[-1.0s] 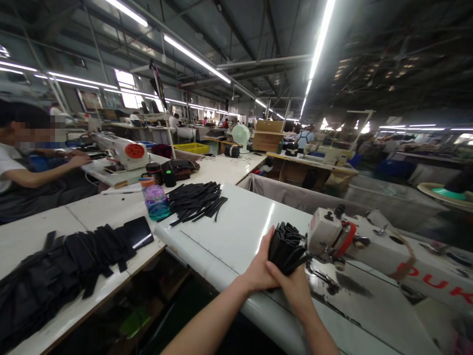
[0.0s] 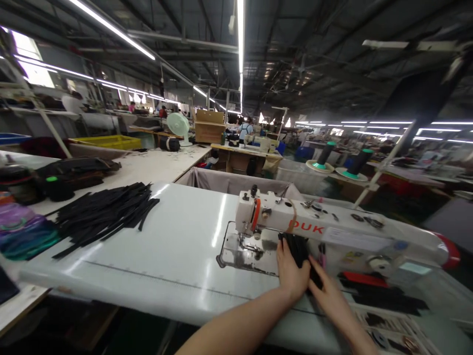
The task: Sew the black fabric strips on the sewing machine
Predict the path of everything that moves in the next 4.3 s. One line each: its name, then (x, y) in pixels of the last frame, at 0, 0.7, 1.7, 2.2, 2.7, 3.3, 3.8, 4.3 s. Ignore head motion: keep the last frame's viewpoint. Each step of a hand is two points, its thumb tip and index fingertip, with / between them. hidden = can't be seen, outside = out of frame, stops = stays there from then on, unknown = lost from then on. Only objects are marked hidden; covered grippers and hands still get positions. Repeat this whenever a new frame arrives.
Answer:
left hand: (304, 263)/(285, 240) (314, 271)/(303, 248) (307, 269)/(296, 252) (279, 283)/(286, 282) (252, 259)/(249, 261) (236, 253)/(236, 254) (239, 251)/(238, 253) (240, 250)/(242, 250)
right hand: (308, 274)/(306, 256) (325, 271)/(326, 273) (316, 276)/(314, 265) (308, 275)/(308, 273) (253, 284)/(234, 273) (246, 266)/(234, 261) (247, 263)/(236, 257) (246, 262)/(237, 255)

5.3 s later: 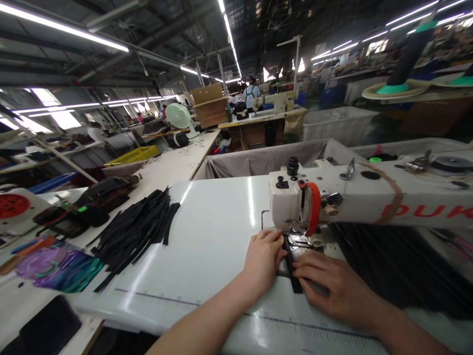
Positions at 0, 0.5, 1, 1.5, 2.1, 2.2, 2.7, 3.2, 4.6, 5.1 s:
black fabric strip: (290, 260) (287, 247) (286, 239) (286, 237) (286, 237) (284, 237) (284, 241) (293, 287) (290, 263) (287, 244)
left hand: (286, 251)/(288, 245) (286, 251)/(288, 249) (286, 249)/(290, 252) (286, 245)/(288, 250) (281, 238)/(284, 245) (277, 234)/(281, 238) (278, 245)/(282, 250) (284, 257)/(289, 248) stops
right hand: (304, 275)/(294, 276) (301, 265)/(292, 263) (300, 256)/(289, 247) (302, 256)/(290, 247) (301, 258)/(290, 248) (300, 257)/(290, 248) (299, 262)/(287, 254) (299, 262)/(291, 251) (304, 289)/(299, 297) (300, 266)/(290, 261)

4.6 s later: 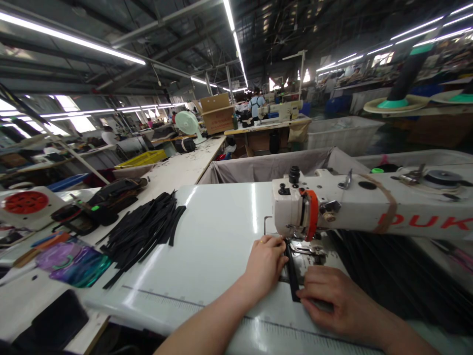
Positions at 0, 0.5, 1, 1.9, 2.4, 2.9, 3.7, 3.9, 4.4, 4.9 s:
black fabric strip: (291, 268) (288, 249) (287, 246) (287, 245) (287, 244) (282, 260) (271, 298) (267, 274) (178, 224) (178, 224)
left hand: (287, 258)/(289, 252) (288, 260)/(288, 257) (289, 261)/(290, 262) stops
right hand: (304, 294)/(299, 302) (301, 271)/(291, 267) (301, 269)/(291, 260) (301, 267)/(290, 258) (301, 268)/(290, 259) (298, 275)/(286, 269) (285, 271)/(279, 257) (289, 262)/(285, 263) (336, 250)/(340, 256) (311, 281)/(303, 280)

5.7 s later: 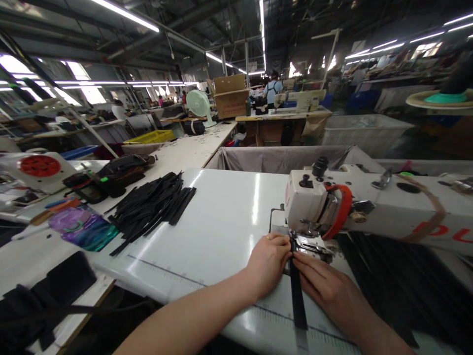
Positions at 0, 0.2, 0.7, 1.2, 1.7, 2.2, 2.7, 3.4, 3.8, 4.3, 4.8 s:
black fabric strip: (296, 286) (297, 287) (297, 281) (296, 266) (294, 248) (294, 241) (293, 240) (290, 264) (294, 274) (295, 274) (297, 272)
left hand: (293, 252)/(295, 256) (293, 252)/(294, 254) (293, 250)/(293, 256) (291, 247)/(295, 253) (292, 248)/(295, 255) (295, 248)/(295, 256) (286, 235)/(292, 235) (294, 258)/(293, 262) (294, 265)/(292, 270) (294, 265)/(294, 268) (295, 264)/(296, 266)
right hand: (303, 274)/(292, 261) (302, 274)/(292, 261) (303, 270)/(292, 260) (313, 279)/(302, 284) (312, 268)/(297, 265) (309, 259)/(296, 249) (311, 263)/(297, 254) (302, 269)/(296, 265) (303, 274)/(296, 268) stops

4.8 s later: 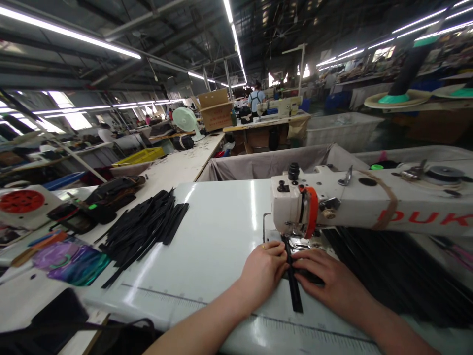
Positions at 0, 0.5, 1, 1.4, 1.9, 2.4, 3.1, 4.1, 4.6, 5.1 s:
black fabric strip: (293, 274) (291, 262) (288, 247) (287, 242) stops
left hand: (290, 267)/(291, 268) (289, 256)/(291, 259) (289, 258)/(292, 260) (288, 255)/(292, 256) (287, 256)/(292, 253) (288, 255)/(292, 252) (283, 249)/(290, 250) (281, 246)/(286, 248) stops
right hand: (300, 275)/(293, 270) (302, 282)/(297, 286) (300, 268)/(291, 264) (299, 263)/(288, 253) stops

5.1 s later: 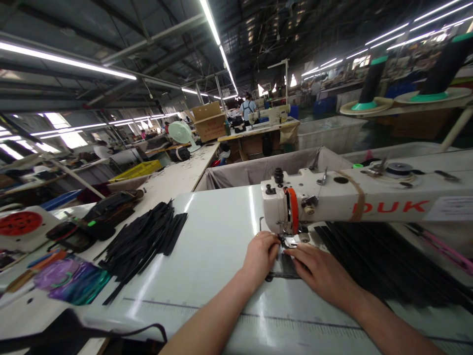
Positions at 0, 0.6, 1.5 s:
black fabric strip: (282, 241) (282, 241) (205, 229)
left hand: (276, 245)/(283, 246) (277, 246)/(284, 247) (236, 231)/(239, 235)
right hand: (297, 260)/(284, 253) (296, 259)/(284, 252) (346, 238)/(348, 237)

